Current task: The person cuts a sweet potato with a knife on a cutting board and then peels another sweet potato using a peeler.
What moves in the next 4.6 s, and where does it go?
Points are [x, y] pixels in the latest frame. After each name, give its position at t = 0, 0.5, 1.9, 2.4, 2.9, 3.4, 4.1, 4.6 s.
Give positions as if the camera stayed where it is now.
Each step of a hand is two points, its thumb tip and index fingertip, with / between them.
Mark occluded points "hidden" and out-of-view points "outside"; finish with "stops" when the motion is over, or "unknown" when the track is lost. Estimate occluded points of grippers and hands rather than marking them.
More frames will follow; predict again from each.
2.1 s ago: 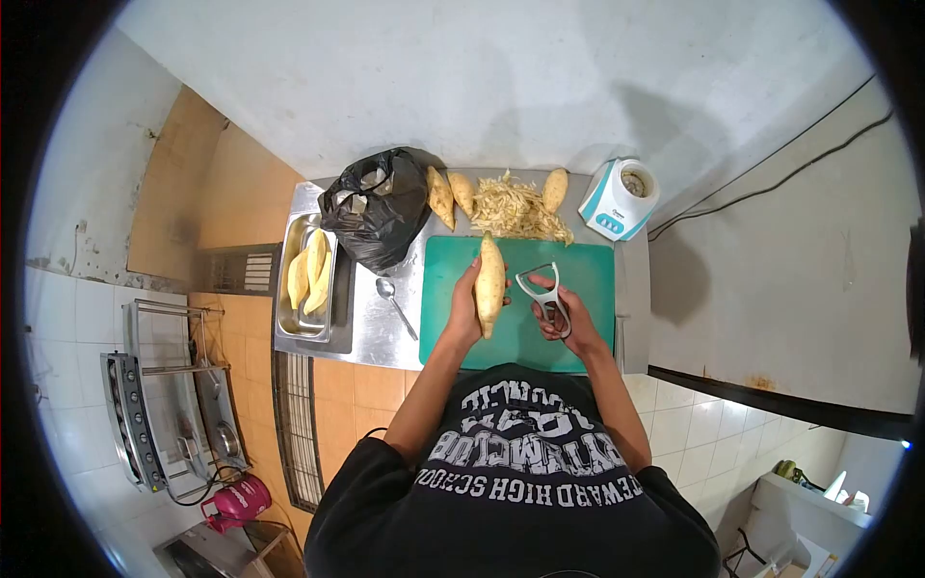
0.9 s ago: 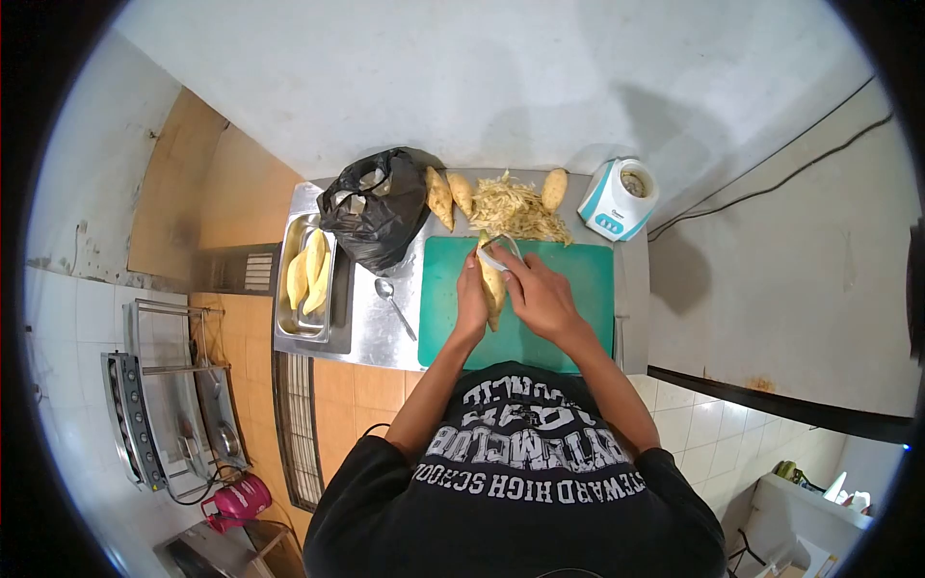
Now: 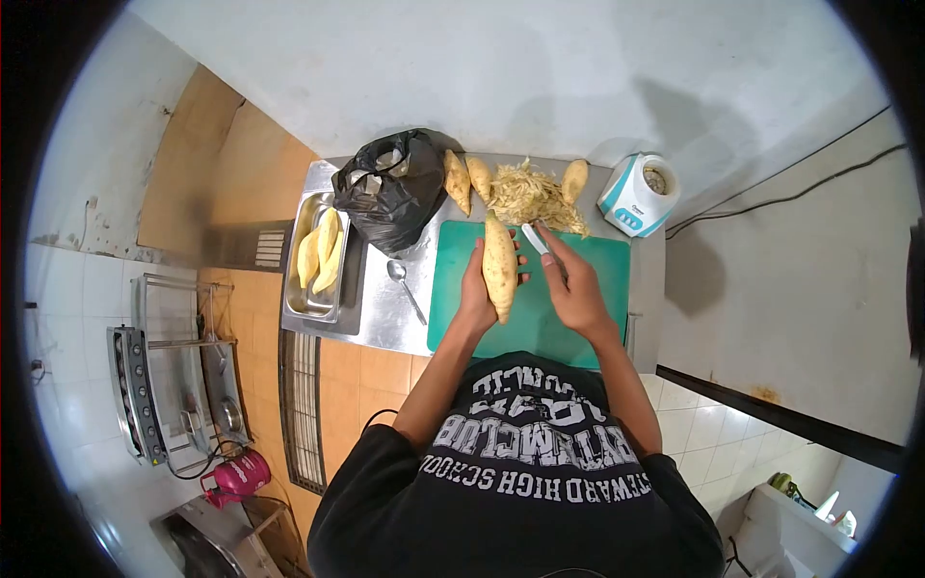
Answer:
long yellow sweet potato: [499, 267] [507, 266] [509, 268] [508, 258] [501, 254] [486, 253] [519, 241] [481, 212]
white Y-shaped peeler: [536, 240] [533, 241] [519, 228] [531, 278] [520, 247] [527, 273] [544, 229] [536, 279]
left hand: [479, 235]/[511, 228] [497, 241]/[512, 230] [493, 243]/[508, 225] [486, 241]/[501, 225] [480, 236]/[498, 219] [458, 236]/[485, 222] [492, 212]/[513, 202] [463, 192]/[482, 183]
right hand: [545, 255]/[540, 224] [542, 257]/[537, 225] [530, 251]/[520, 218] [536, 301]/[526, 270] [526, 267]/[514, 234] [532, 296]/[521, 262] [548, 256]/[540, 220] [540, 301]/[529, 269]

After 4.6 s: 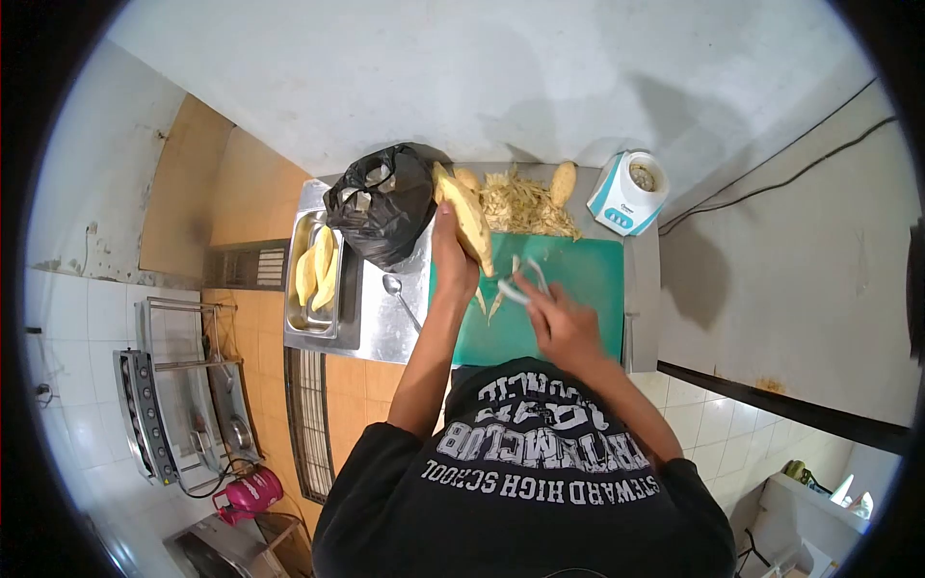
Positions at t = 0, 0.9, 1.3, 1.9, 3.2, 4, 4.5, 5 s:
long yellow sweet potato: [467, 223] [491, 248] [484, 223] [502, 243] [475, 241] [497, 247] [490, 240] [466, 226]
white Y-shaped peeler: [525, 286] [515, 251] [550, 284] [522, 260] [534, 306] [532, 246] [538, 280] [528, 300]
left hand: [447, 205]/[466, 194] [468, 228]/[483, 213] [466, 210]/[471, 193] [477, 220]/[506, 218] [450, 223]/[473, 215] [470, 217]/[495, 208] [465, 212]/[486, 203] [439, 204]/[462, 192]
right hand: [529, 307]/[516, 277] [521, 273]/[506, 238] [554, 307]/[543, 276] [528, 280]/[517, 244] [545, 322]/[527, 293] [537, 273]/[526, 236] [540, 305]/[529, 272] [532, 319]/[518, 289]

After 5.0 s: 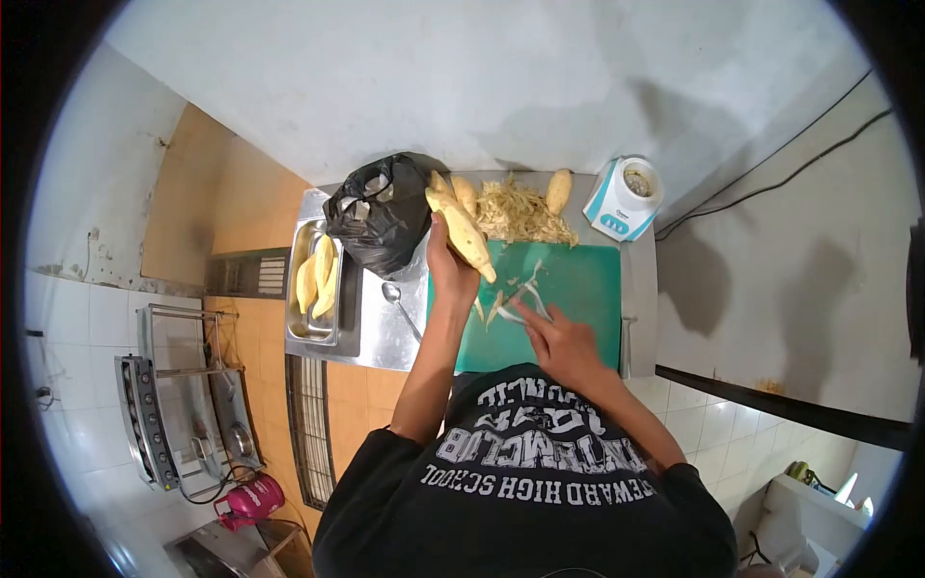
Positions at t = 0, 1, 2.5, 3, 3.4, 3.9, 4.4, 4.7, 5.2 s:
long yellow sweet potato: [462, 234] [488, 249] [464, 232] [482, 241] [494, 248] [490, 246] [467, 238] [486, 246] [488, 236]
white Y-shaped peeler: [523, 306] [509, 246] [513, 302] [510, 264] [525, 282] [515, 258] [519, 288] [510, 267] [516, 277]
left hand: [435, 213]/[458, 200] [459, 226]/[485, 210] [431, 214]/[458, 198] [453, 227]/[482, 214] [466, 234]/[494, 224] [455, 225]/[482, 215] [434, 217]/[462, 206] [457, 231]/[485, 222] [466, 213]/[488, 208]
right hand: [527, 325]/[513, 295] [517, 268]/[501, 235] [522, 317]/[508, 283] [518, 286]/[503, 251] [529, 305]/[517, 272] [526, 283]/[512, 250] [524, 313]/[509, 281] [519, 290]/[503, 257] [527, 298]/[515, 266]

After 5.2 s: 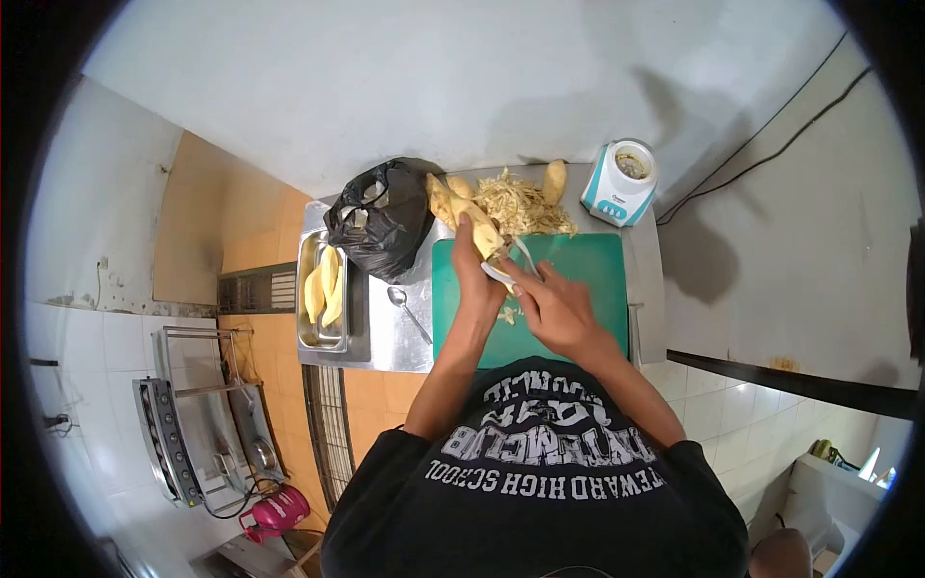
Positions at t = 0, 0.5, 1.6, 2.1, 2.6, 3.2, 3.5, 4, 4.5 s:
long yellow sweet potato: [481, 231] [479, 228] [458, 234] [460, 231] [444, 257] [438, 275] [436, 279] [440, 281] [444, 282]
white Y-shaped peeler: [510, 269] [517, 266] [507, 271] [505, 267] [571, 290] [563, 295] [570, 288] [567, 294] [558, 283]
left hand: [456, 211]/[480, 204] [468, 206]/[467, 196] [432, 207]/[448, 197] [433, 210]/[453, 196] [411, 231]/[421, 215] [409, 252]/[420, 238] [407, 255]/[417, 240] [412, 256]/[423, 243] [416, 258]/[427, 246]
right hand: [523, 289]/[508, 258] [528, 290]/[513, 259] [519, 294]/[500, 263] [518, 292]/[497, 258] [580, 287]/[582, 278] [565, 299]/[573, 281] [569, 303]/[578, 289] [569, 310]/[576, 280] [561, 304]/[555, 272]

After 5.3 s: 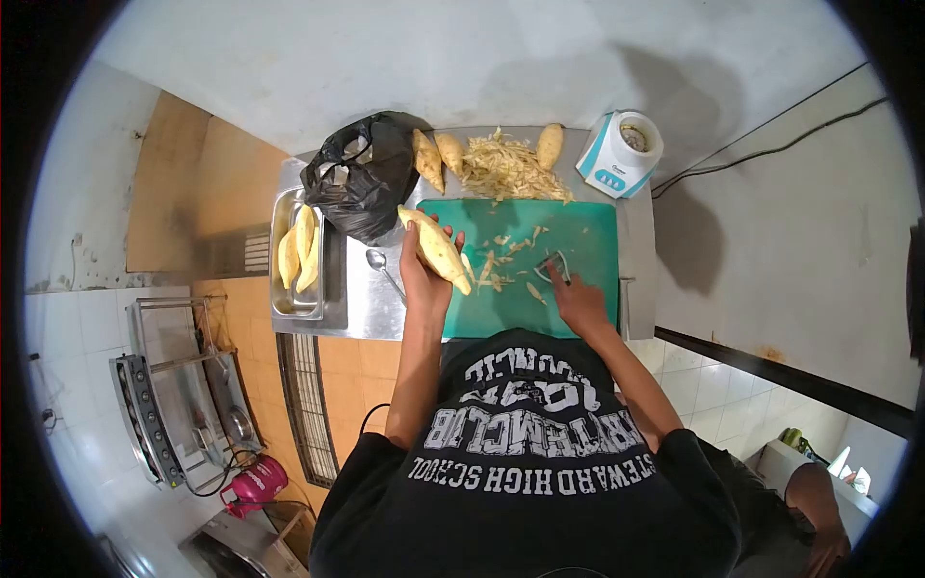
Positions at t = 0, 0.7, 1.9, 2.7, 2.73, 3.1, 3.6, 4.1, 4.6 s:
long yellow sweet potato: [438, 250] [473, 229] [435, 203] [462, 207] [460, 206] [442, 203] [437, 197] [465, 202] [482, 212]
white Y-shaped peeler: [554, 270] [497, 236] [513, 253] [479, 209] [481, 210] [517, 274] [498, 271] [497, 224] [498, 206]
left hand: [409, 221]/[423, 208] [447, 199]/[474, 186] [400, 168]/[422, 167] [422, 174]/[456, 166] [421, 173]/[455, 165] [399, 176]/[432, 164] [393, 176]/[426, 163] [427, 165]/[460, 161] [439, 172]/[478, 168]
right hand: [555, 284]/[550, 254] [504, 259]/[492, 220] [518, 280]/[507, 244] [492, 237]/[478, 197] [490, 237]/[476, 198] [520, 292]/[507, 259] [508, 288]/[494, 255] [509, 246]/[493, 208] [512, 238]/[499, 196]

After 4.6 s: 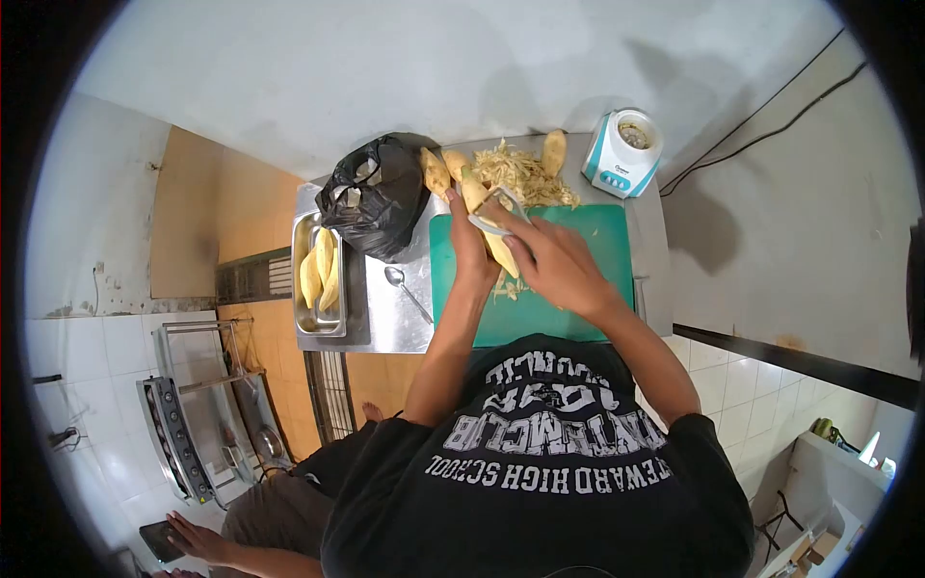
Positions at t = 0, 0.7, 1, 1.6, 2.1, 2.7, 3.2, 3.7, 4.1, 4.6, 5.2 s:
long yellow sweet potato: [487, 223] [503, 227] [504, 230] [489, 222] [481, 220] [479, 218] [453, 212] [449, 211] [460, 210] [467, 208] [459, 213]
white Y-shaped peeler: [499, 215] [525, 256] [515, 237] [507, 229] [504, 231] [498, 226] [526, 277] [519, 281] [507, 259] [507, 251] [516, 279]
left hand: [442, 188]/[480, 180] [475, 192]/[500, 202] [475, 191]/[504, 200] [449, 179]/[478, 177] [446, 180]/[472, 179] [450, 178]/[470, 179] [414, 173]/[445, 175] [405, 173]/[437, 168] [419, 176]/[454, 170] [423, 176]/[463, 170] [415, 175]/[445, 172]
right hand: [515, 245]/[499, 206] [529, 277]/[521, 239] [526, 264]/[515, 225] [519, 254]/[508, 215] [517, 254]/[503, 216] [516, 250]/[502, 216] [535, 294]/[522, 265] [528, 296]/[512, 265] [521, 277]/[506, 248] [518, 269]/[504, 239] [526, 294]/[510, 262]

